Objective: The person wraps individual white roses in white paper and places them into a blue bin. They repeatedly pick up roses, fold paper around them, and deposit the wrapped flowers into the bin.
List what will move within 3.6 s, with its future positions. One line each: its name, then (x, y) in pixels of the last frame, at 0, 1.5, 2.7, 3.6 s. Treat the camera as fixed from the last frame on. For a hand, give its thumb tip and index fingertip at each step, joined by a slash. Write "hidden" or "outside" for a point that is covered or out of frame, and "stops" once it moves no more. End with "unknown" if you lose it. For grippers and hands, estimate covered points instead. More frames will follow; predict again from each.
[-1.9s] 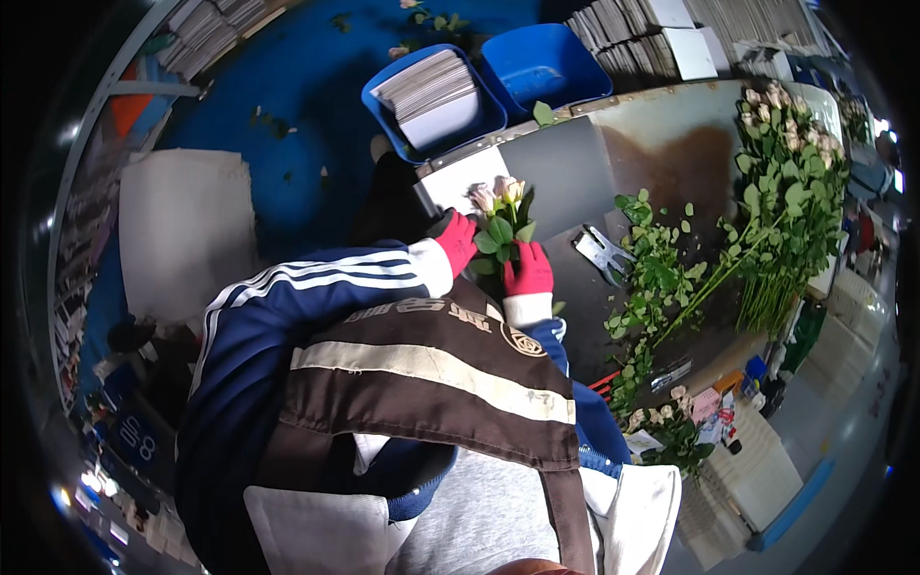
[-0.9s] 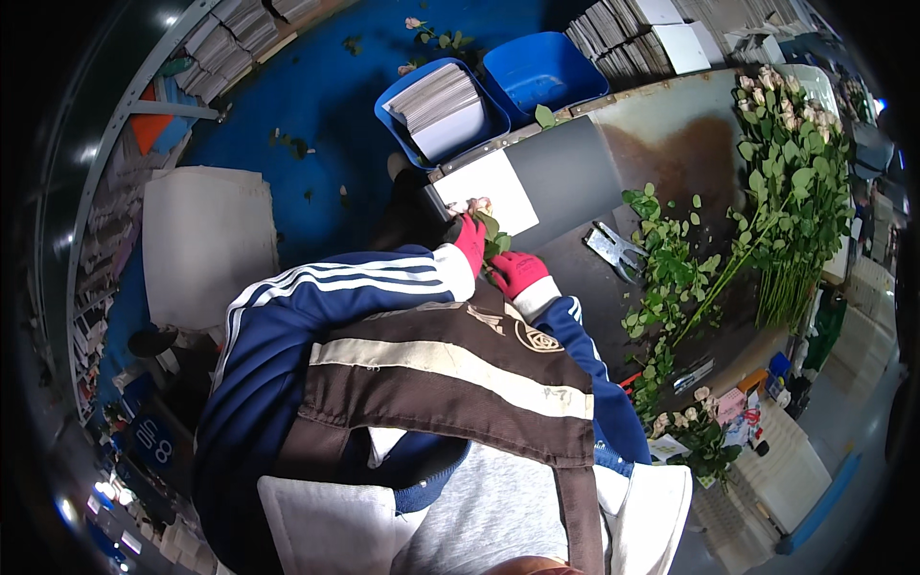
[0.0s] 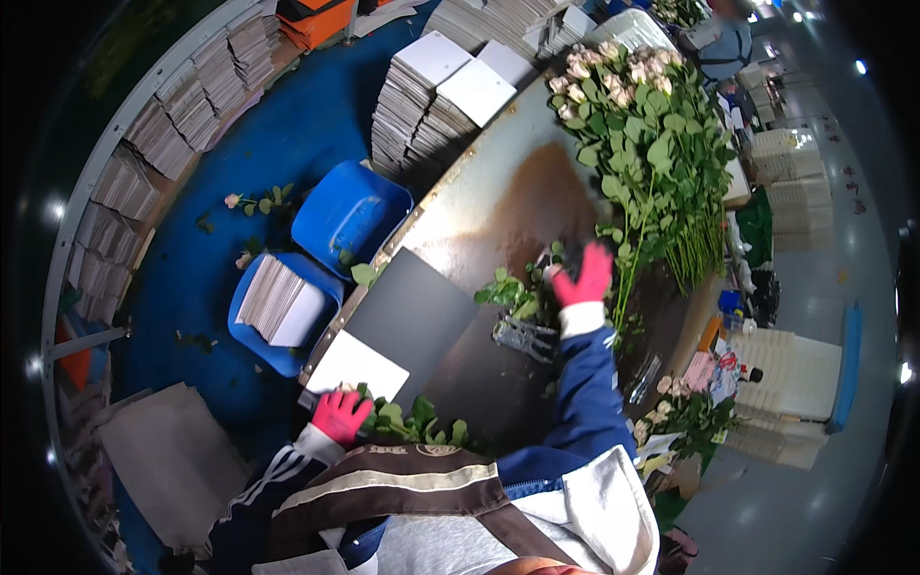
pair of pale roses: hidden (546, 375) (478, 331) (386, 368)
left hand: (361, 420)/(369, 402) (355, 418)/(365, 395) (385, 381)/(381, 368) (395, 424)/(385, 386)
right hand: (551, 272)/(591, 244) (545, 374)/(560, 347) (488, 351)/(487, 328) (396, 387)/(392, 354)

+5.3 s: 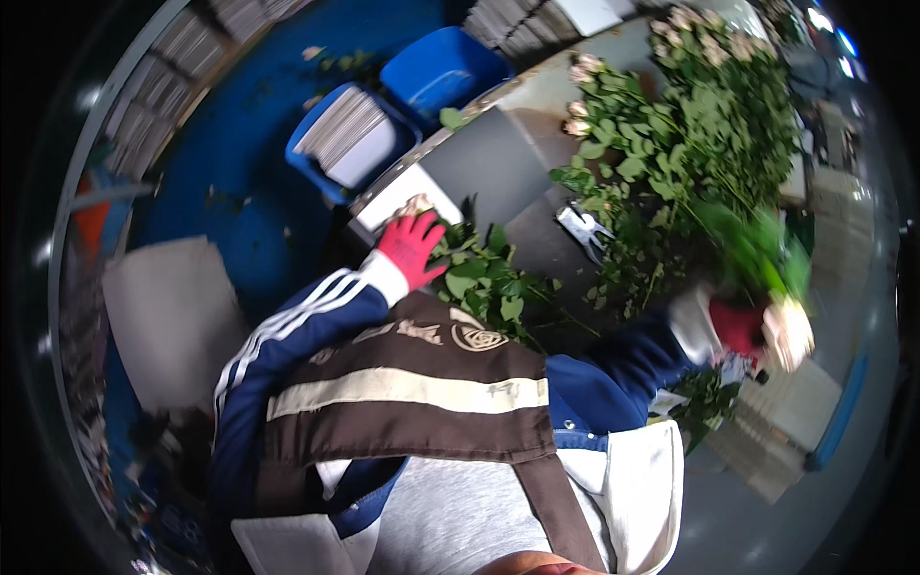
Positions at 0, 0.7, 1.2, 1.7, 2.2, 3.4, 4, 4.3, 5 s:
pale rose with leafy stem: hidden (609, 177) (606, 241) (695, 334) hidden hidden hidden hidden hidden
pale rose with leafy stem: hidden hidden hidden hidden (639, 153) (639, 153) (458, 214) (454, 204) hidden
left hand: (441, 267)/(440, 227) (451, 266)/(460, 226) (444, 264)/(453, 227) (442, 265)/(455, 228) (439, 267)/(449, 228) (444, 274)/(451, 238) (452, 271)/(453, 241) (471, 283)/(486, 233) (462, 275)/(467, 226)
right hand: (771, 286)/(783, 312) (611, 187)/(623, 179) (593, 231)/(613, 217) (701, 348)/(711, 340) (669, 199)/(685, 193) (607, 153)/(612, 143) (477, 222)/(476, 208) (475, 219)/(473, 204) (360, 142)/(354, 127)

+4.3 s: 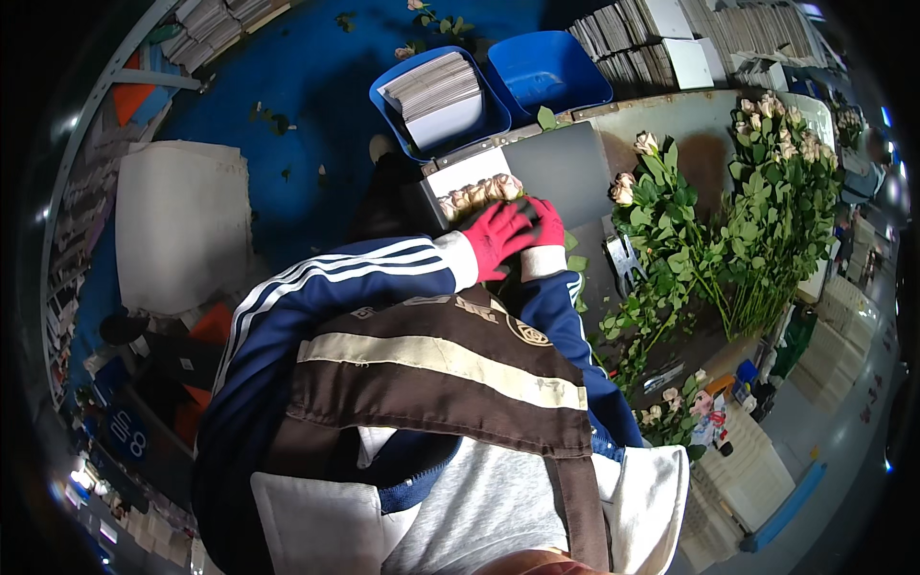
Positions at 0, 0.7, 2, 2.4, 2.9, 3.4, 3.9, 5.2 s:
white square card: hidden hidden (492, 239) (506, 232) (521, 216) stops
pale rose with leafy stem: hidden hidden (642, 215) (642, 215) (668, 201) (520, 218) (475, 218) hidden
pair of pale roses: hidden hidden hidden hidden (663, 171) (663, 171) (655, 155) (553, 236)
left hand: (506, 276)/(533, 231) (500, 266)/(515, 219) (442, 278)/(469, 264) (456, 263)/(491, 257) (458, 253)/(487, 245) (462, 255)/(483, 242) (465, 252)/(487, 236) (464, 249)/(483, 232)
right hand: (521, 213)/(523, 198) (431, 109)/(428, 92) (500, 196)/(519, 178) (498, 197)/(517, 180) (664, 214)/(675, 203) (528, 252)/(533, 225) (621, 155)/(632, 139) (563, 258)/(576, 240)

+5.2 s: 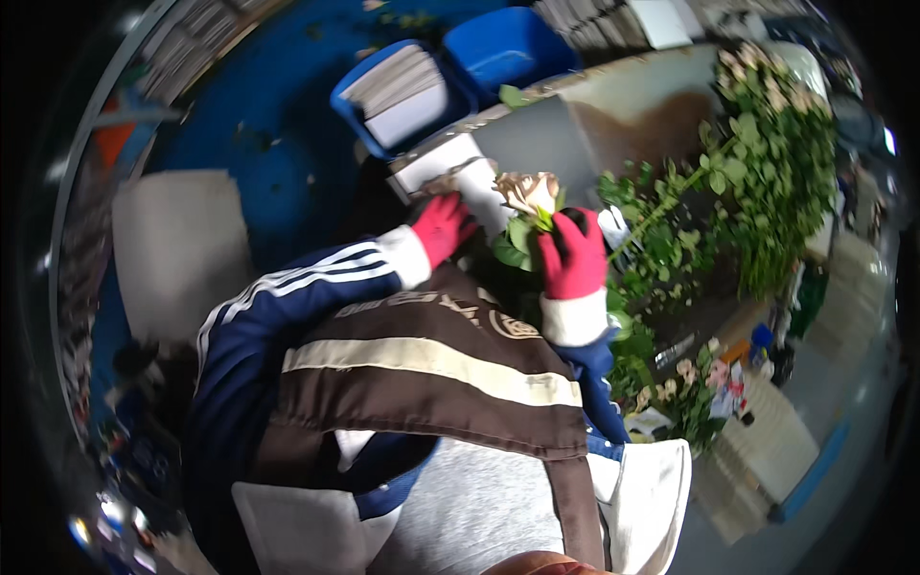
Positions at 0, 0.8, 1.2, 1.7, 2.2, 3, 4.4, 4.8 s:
pair of pale roses: (532, 216) (481, 199) (492, 227) hidden hidden hidden hidden hidden
long-stemmed pale rose: (704, 172) (704, 172) (725, 192) (727, 168) (611, 167) stops
pale rose with leafy stem: hidden hidden hidden hidden hidden hidden (686, 253) (492, 195)
large pile of roses: (779, 158) (779, 158) (779, 158) (779, 158) (779, 158) (765, 136) (734, 162) (734, 162)
left hand: (449, 241)/(467, 220) (448, 233)/(458, 210) (433, 229)/(456, 213) (426, 240)/(450, 214) (438, 245)/(452, 228) (436, 242)/(453, 230) (426, 256)/(464, 217) (461, 271)/(481, 216)
right hand: (547, 237)/(558, 216) (487, 221)/(486, 199) (674, 207)/(684, 210) (673, 296)/(676, 292) (712, 156)/(748, 152) (694, 167)/(703, 152) (666, 239)/(682, 209) (517, 210)/(524, 178)

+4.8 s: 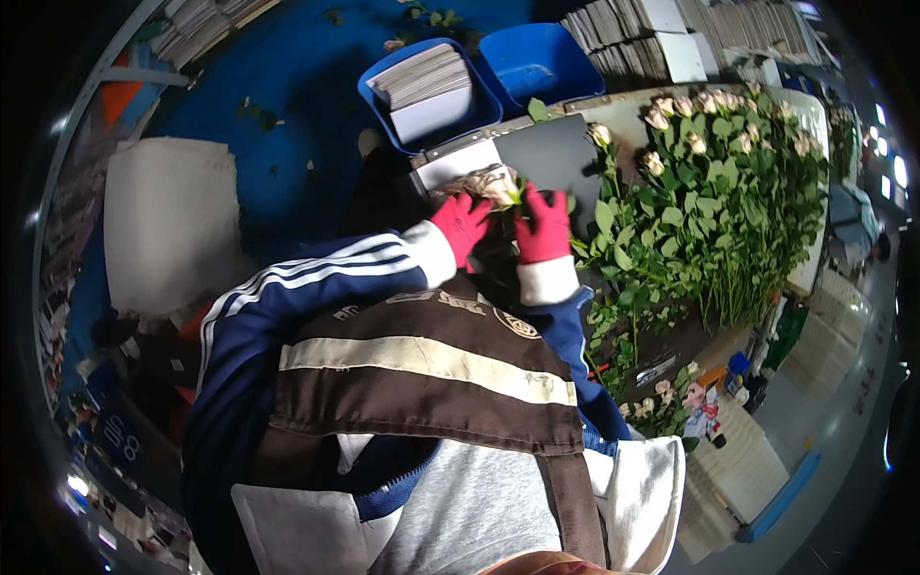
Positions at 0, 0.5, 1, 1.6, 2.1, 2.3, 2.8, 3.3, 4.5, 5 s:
dark grey wrapping sheet: (546, 155) (546, 155) (546, 155) (546, 155) (546, 155) (546, 155) (546, 155) (546, 155) (483, 193) (472, 192)
long-stemmed pale rose: (608, 180) (608, 180) (604, 151) (517, 201) (508, 189) hidden hidden hidden hidden hidden
white square card: hidden hidden hidden hidden hidden hidden (487, 186) (468, 194) hidden hidden
left hand: (465, 269)/(489, 218) (480, 262)/(494, 215) (483, 262)/(503, 216) (493, 261)/(508, 221) (494, 265)/(520, 220) (489, 270)/(519, 228) (500, 259)/(515, 220) (428, 233)/(410, 190) (469, 256)/(482, 217) (434, 234)/(462, 225)
right hand: (530, 215)/(540, 187) (525, 206)/(534, 187) (571, 172)/(583, 159) (537, 217)/(540, 197) (526, 190)/(517, 167) (442, 99)/(436, 85) (510, 179)/(529, 147) (479, 207)/(517, 163) (531, 213)/(530, 193) (485, 246)/(488, 234)

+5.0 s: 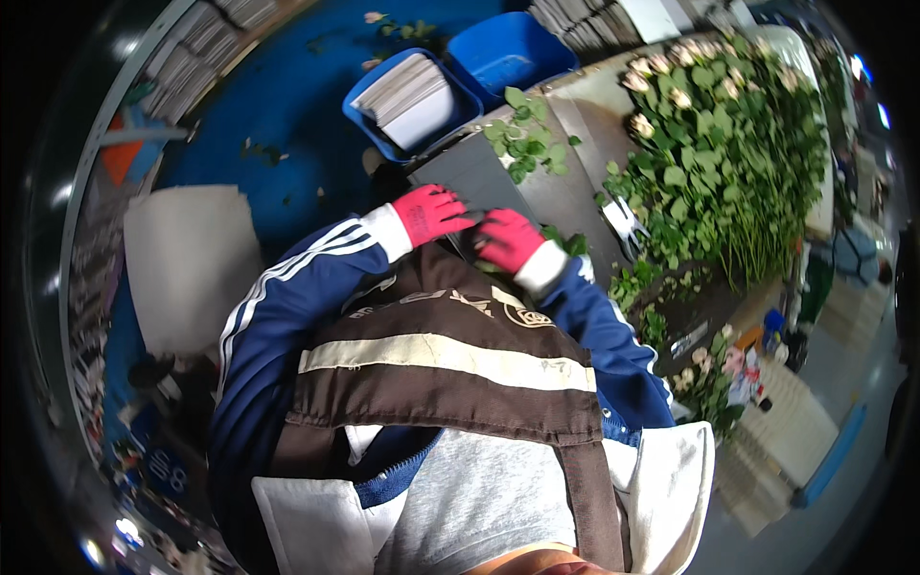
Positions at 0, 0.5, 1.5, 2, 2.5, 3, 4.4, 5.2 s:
dark grey wrapping sheet: (471, 187) (458, 201) (448, 186) (498, 223) (542, 220) (530, 238) (511, 224) (498, 214)
metal plier stapler: (624, 226) (539, 174) (521, 282) (509, 310) (562, 272) (556, 257) (536, 241) (570, 221)
left hand: (442, 232)/(467, 220) (451, 224)/(470, 221) (440, 250)/(464, 235) (523, 217)/(539, 204) (518, 240)/(538, 227) (528, 231)/(552, 214) (511, 216)/(532, 197) (532, 195)/(543, 189)
right hand: (492, 238)/(494, 226) (536, 205)/(554, 170) (512, 307)/(529, 283) (502, 337)/(524, 314) (582, 297)/(589, 262) (567, 288)/(584, 267) (557, 275)/(566, 243) (557, 317)/(592, 326)

